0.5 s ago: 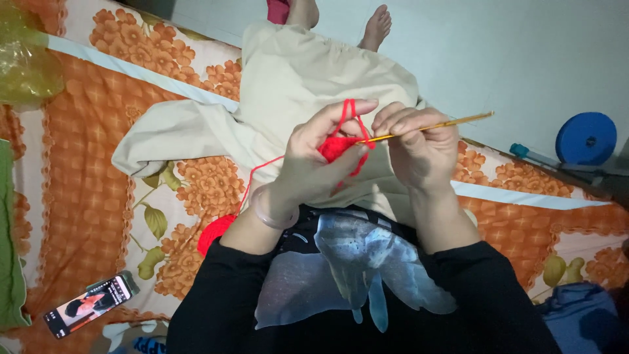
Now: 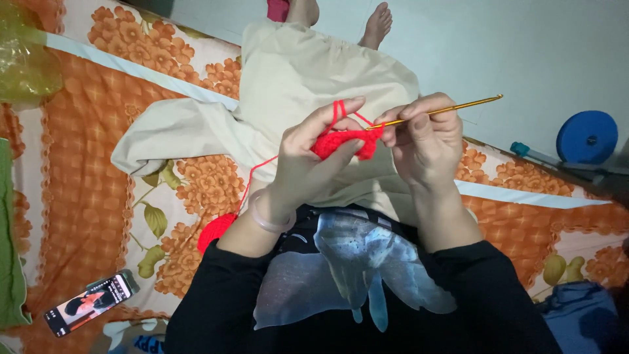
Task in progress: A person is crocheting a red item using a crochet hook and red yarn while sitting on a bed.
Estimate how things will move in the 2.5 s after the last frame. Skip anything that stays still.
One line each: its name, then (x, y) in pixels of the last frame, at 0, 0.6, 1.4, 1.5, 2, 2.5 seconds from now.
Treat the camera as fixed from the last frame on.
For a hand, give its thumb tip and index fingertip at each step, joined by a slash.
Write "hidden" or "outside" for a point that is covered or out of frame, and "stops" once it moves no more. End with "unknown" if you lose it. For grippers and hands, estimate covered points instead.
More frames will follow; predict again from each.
gold crochet hook: (434, 112) (455, 125) (408, 164) (411, 157) (430, 154) (442, 135)
red crocheted piece: (343, 144) (340, 145) (348, 135) (354, 135) (348, 143) (338, 138)
left hand: (364, 142)/(363, 102) (359, 138)/(359, 102) (363, 127)/(338, 86) (365, 126)/(337, 85) (365, 132)/(351, 81) (355, 129)/(356, 93)
right hand: (421, 113)/(411, 116) (419, 126)/(407, 128) (383, 147)/(377, 139) (390, 147)/(386, 137) (403, 149)/(395, 140) (418, 134)/(403, 132)

